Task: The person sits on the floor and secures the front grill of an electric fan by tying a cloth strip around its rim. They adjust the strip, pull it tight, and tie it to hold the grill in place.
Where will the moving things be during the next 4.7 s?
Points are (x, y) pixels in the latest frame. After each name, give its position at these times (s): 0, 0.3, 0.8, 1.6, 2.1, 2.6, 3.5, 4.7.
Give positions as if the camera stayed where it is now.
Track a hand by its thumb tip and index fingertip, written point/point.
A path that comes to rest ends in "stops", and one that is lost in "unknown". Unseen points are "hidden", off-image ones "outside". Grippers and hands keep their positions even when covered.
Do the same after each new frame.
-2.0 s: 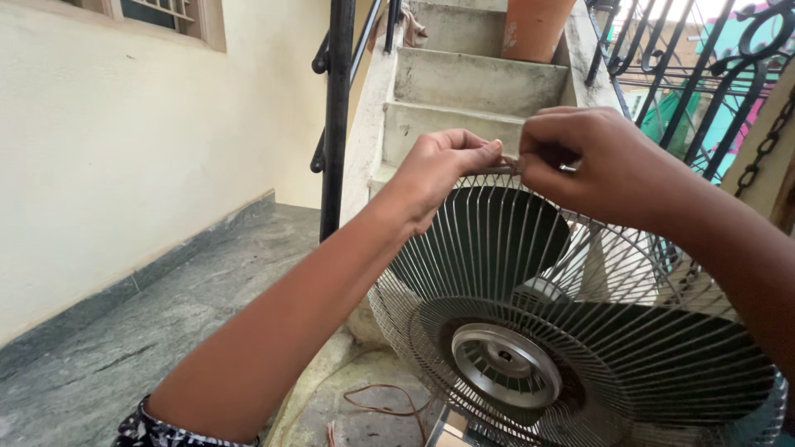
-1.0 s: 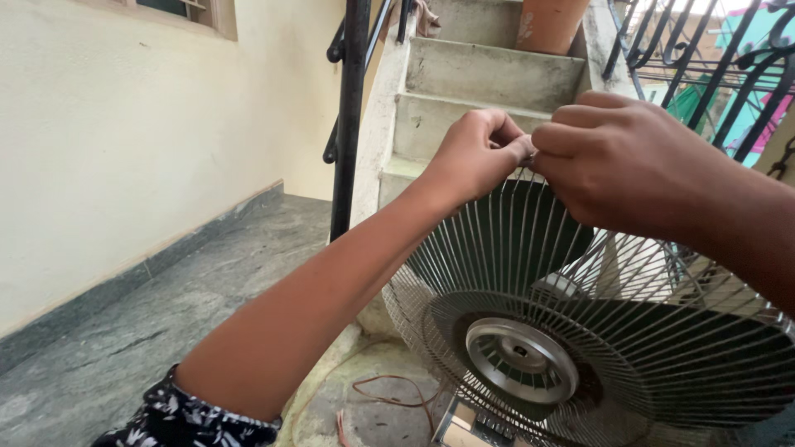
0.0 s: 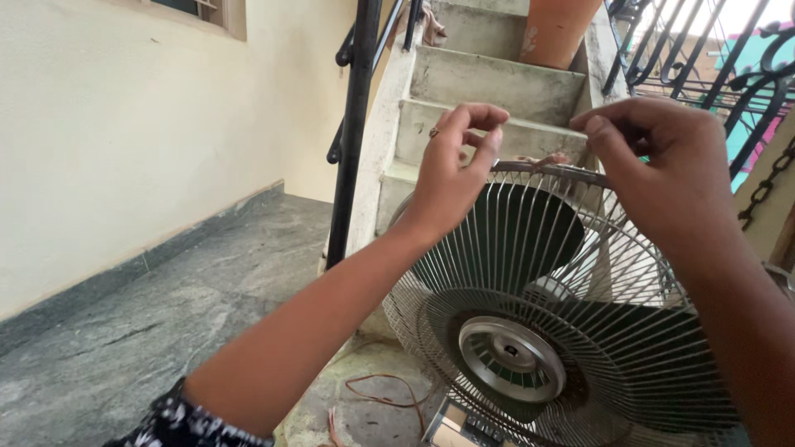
short pinkish cloth strip: (547, 159) (527, 160) (528, 164) (522, 178) (527, 183) (528, 176) (511, 172) (513, 157)
left hand: (505, 132)/(511, 122) (513, 157)/(524, 153) (532, 148)/(524, 160) (524, 173)/(513, 165) (519, 168)/(513, 162) (530, 163)/(531, 154) (509, 150)/(508, 152) (517, 126)/(535, 143)
right hand: (596, 135)/(583, 135) (563, 163)/(539, 171) (569, 163)/(536, 170) (591, 146)/(577, 124) (587, 148)/(575, 126) (584, 145)/(576, 125) (566, 152)/(555, 141) (505, 172)/(541, 172)

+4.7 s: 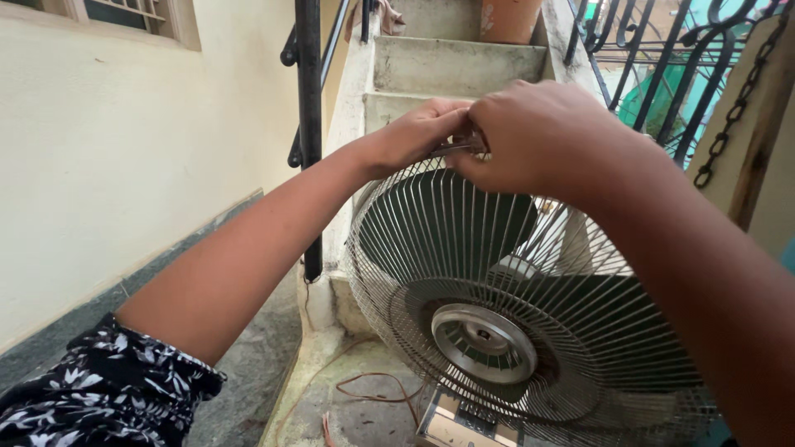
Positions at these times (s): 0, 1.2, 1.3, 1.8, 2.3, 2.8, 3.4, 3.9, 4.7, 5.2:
metal table fan with green blades: (524, 292) (524, 292) (524, 292) (524, 292) (485, 311) (483, 320) (483, 325) (464, 337) (554, 303) (545, 287)
left hand: (472, 110)/(495, 126) (365, 176)/(377, 167) (343, 229)/(347, 213) (381, 305)/(378, 282) (374, 322)/(365, 292) (362, 330)/(370, 312) (411, 358)/(413, 349) (411, 350)/(415, 337) (435, 351)/(439, 350) (453, 338)/(458, 337)
right hand: (463, 160)/(502, 156) (637, 308)/(639, 294) (665, 417)/(738, 426) outside outside/(505, 440) outside/(514, 420) outside/(513, 425) outside/(513, 424) (536, 422)/(562, 411) outside/(501, 410)

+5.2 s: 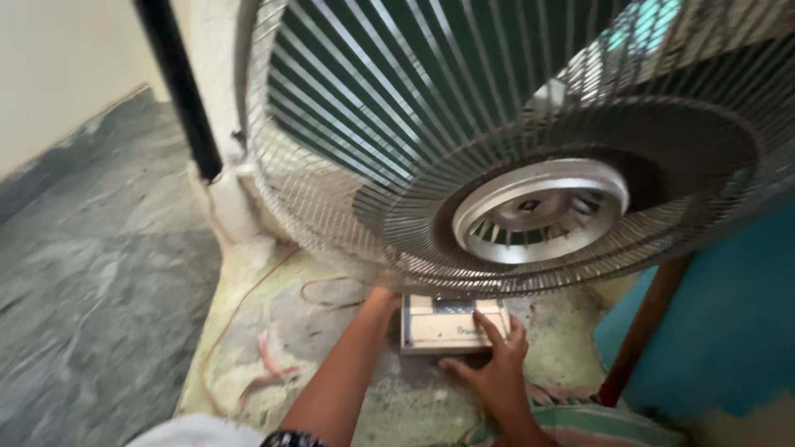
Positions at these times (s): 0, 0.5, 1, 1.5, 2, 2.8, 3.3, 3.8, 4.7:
metal table fan with green blades: (522, 155) (507, 176) (493, 209) (444, 260) stops
pink striped cloth strip: (266, 355) (266, 355) (266, 355) (266, 355) (266, 355) (266, 355) (275, 358) (374, 352) (375, 363)
faded pink cloth strip: (255, 387) (255, 387) (255, 387) (255, 387) (255, 387) (255, 387) (255, 387) (255, 387) (290, 380)
left hand: (412, 255)/(417, 254) (371, 261)/(390, 254) (390, 314)/(393, 298) (413, 327)/(421, 317) (415, 340)/(417, 314) (385, 331)/(401, 318) (362, 322)/(380, 307) (317, 308)/(329, 291) (298, 399)/(294, 364)
right hand: (450, 367)/(481, 316) (475, 355)/(480, 310) (497, 344)/(501, 306) (450, 353)/(448, 334) (426, 366)/(422, 347) (345, 399)/(347, 383) (300, 381)/(298, 362) (401, 366)/(397, 345) (407, 367)/(404, 356)

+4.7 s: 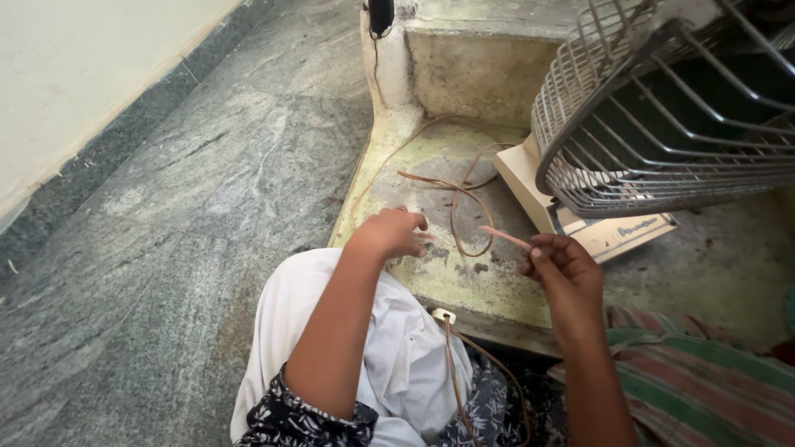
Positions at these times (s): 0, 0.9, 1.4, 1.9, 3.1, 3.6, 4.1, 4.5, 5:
pink striped cloth strip: (509, 240) (546, 257) (568, 265) (576, 262) (683, 98) (687, 86) (660, 108) (631, 161) (636, 166)
faded pink cloth strip: (422, 237) (509, 296) (529, 306) (541, 313) (553, 278) hidden hidden hidden hidden
left hand: (425, 256)/(424, 228) (540, 235)/(543, 223) (568, 215)/(581, 218) (575, 222)/(577, 210) (562, 221)/(556, 205) (570, 122)/(586, 99) (641, 133)/(646, 87) (639, 124)/(634, 94) (635, 110)/(631, 103)
right hand: (537, 254)/(535, 244) (582, 254)/(574, 238) (613, 250)/(581, 233) (607, 245)/(612, 230) (641, 171)/(681, 138) (591, 200)/(662, 111) (581, 223)/(675, 108) (603, 227)/(651, 140) (605, 242)/(656, 155)

